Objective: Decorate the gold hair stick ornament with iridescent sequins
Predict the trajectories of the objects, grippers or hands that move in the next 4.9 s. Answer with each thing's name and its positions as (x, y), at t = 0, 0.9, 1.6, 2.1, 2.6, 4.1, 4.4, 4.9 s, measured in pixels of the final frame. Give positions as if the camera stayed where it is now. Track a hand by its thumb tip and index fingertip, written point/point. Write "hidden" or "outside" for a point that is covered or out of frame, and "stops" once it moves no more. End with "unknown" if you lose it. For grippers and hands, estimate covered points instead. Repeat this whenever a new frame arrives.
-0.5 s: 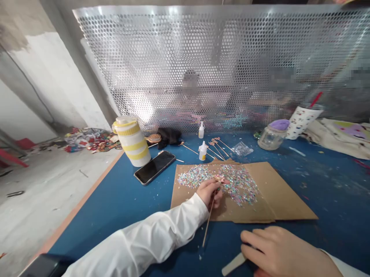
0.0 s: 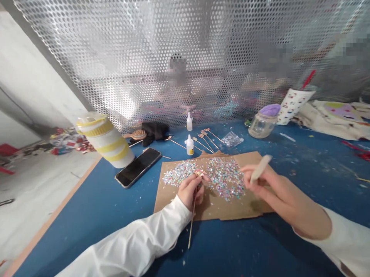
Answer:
gold hair stick with flower ornament: (199, 177) (196, 161) (199, 163) (194, 163) (194, 164) (197, 165) stops
white tweezers: (260, 170) (230, 151) (225, 152) (232, 147) (241, 135) (240, 138) (239, 141) (237, 144)
left hand: (205, 176)/(207, 180) (200, 159)/(203, 165) (204, 163)/(209, 171) (203, 160)/(201, 167) (203, 162)/(200, 168) (207, 165)/(202, 169) stops
right hand: (252, 180)/(245, 181) (222, 157)/(220, 159) (219, 156)/(219, 158) (226, 152)/(223, 157) (234, 138)/(232, 143) (236, 140)/(235, 143) (235, 142)/(234, 145) (233, 144)/(233, 148)

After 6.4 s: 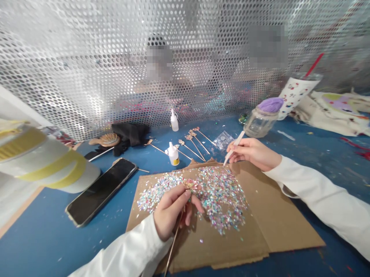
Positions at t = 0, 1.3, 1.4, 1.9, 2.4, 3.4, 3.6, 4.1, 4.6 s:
gold hair stick with flower ornament: (190, 186) (184, 187) (183, 186) (184, 185) (181, 184) (185, 186) stops
white tweezers: (234, 148) (221, 165) (221, 165) (219, 168) (218, 169) (216, 169) stops
left hand: (193, 190)/(199, 198) (190, 188)/(194, 191) (190, 187)/(193, 190) (190, 186)/(193, 192) (187, 185)/(191, 188) (190, 189)/(195, 194) (190, 189)/(195, 195) (190, 189)/(193, 197) (188, 187)/(194, 192)
right hand: (229, 148)/(228, 152) (215, 167)/(215, 173) (215, 168)/(215, 174) (212, 168)/(214, 175) (212, 169)/(214, 175) (210, 169)/(211, 174) stops

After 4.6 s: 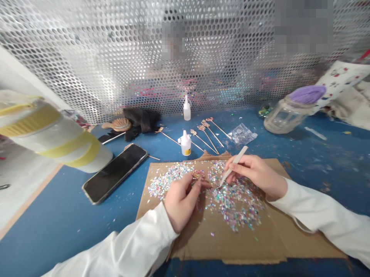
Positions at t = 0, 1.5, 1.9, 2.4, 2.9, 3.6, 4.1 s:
white tweezers: (233, 165) (242, 165) (248, 168) (253, 170) (260, 151) (253, 164) (260, 133)
left hand: (202, 179)/(207, 185) (211, 186)/(204, 180) (210, 184)/(201, 179) (212, 188)/(205, 177) (210, 188)/(205, 178) (210, 190)/(207, 182) (211, 189)/(208, 182)
right hand: (227, 166)/(226, 170) (236, 165)/(233, 172) (240, 170)/(233, 177) (244, 172)/(233, 178) (251, 147)/(254, 161) (254, 167)/(243, 172) (256, 139)/(247, 146)

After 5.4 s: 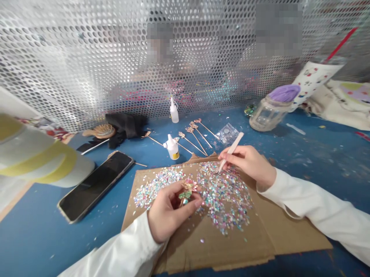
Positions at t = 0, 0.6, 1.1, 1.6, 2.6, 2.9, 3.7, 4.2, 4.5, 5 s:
gold hair stick with flower ornament: (187, 192) (187, 192) (187, 192) (187, 192) (187, 193) (187, 192) (195, 186) stops
left hand: (203, 200)/(202, 194) (202, 199)/(202, 194) (203, 198)/(204, 197) (203, 199)/(203, 197) (203, 199)/(203, 197) (202, 199)/(203, 195) (196, 194)/(206, 191) stops

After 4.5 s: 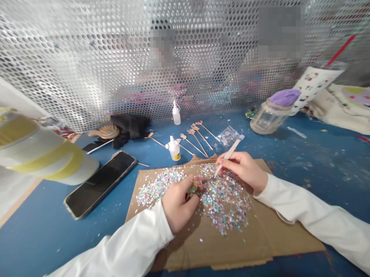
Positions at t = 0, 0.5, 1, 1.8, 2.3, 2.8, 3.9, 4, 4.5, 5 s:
gold hair stick with flower ornament: (194, 186) (195, 186) (193, 186) (193, 185) (193, 184) (192, 184) (187, 181) (187, 181) (187, 181) (180, 193)
white tweezers: (227, 157) (226, 157) (227, 157) (228, 156) (226, 156) (229, 156) (212, 190) (212, 191) (206, 192) (232, 205)
left hand: (195, 195)/(203, 193) (195, 195)/(205, 193) (194, 194)/(202, 192) (194, 194)/(202, 193) (195, 194)/(202, 192) (193, 192)/(200, 188) (192, 185)/(199, 181) (192, 186)/(199, 181) (193, 186)/(201, 184) (198, 194)/(203, 195)
right hand: (218, 160)/(218, 166) (217, 160)/(218, 166) (217, 159)/(218, 165) (219, 159)/(219, 165) (217, 159)/(217, 165) (219, 158)/(218, 163) (212, 175)/(210, 181) (211, 176)/(210, 181) (206, 177)/(210, 183) (215, 189)/(211, 191)

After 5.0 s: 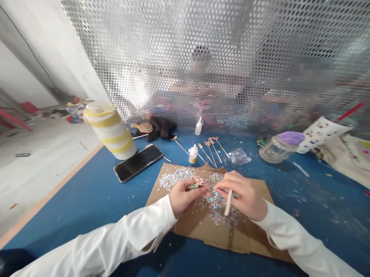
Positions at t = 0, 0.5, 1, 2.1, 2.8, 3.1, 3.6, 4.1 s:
gold hair stick with flower ornament: (195, 185) (197, 196) (195, 195) (187, 193) (189, 194) (191, 194) stops
white tweezers: (229, 200) (227, 223) (231, 222) (246, 198) (248, 198) (256, 211) (254, 205) (252, 214)
left hand: (208, 188)/(210, 191) (212, 203)/(217, 209) (210, 202)/(212, 207) (204, 194)/(206, 197) (205, 197)/(207, 201) (208, 199)/(209, 202) (207, 200)/(211, 204) (209, 201)/(212, 206)
right hand: (220, 187)/(217, 189) (218, 203)/(213, 205) (218, 202)/(210, 200) (229, 196)/(225, 194) (232, 198)/(228, 197) (230, 207)/(222, 203) (230, 203)/(222, 201) (229, 209)/(221, 208)

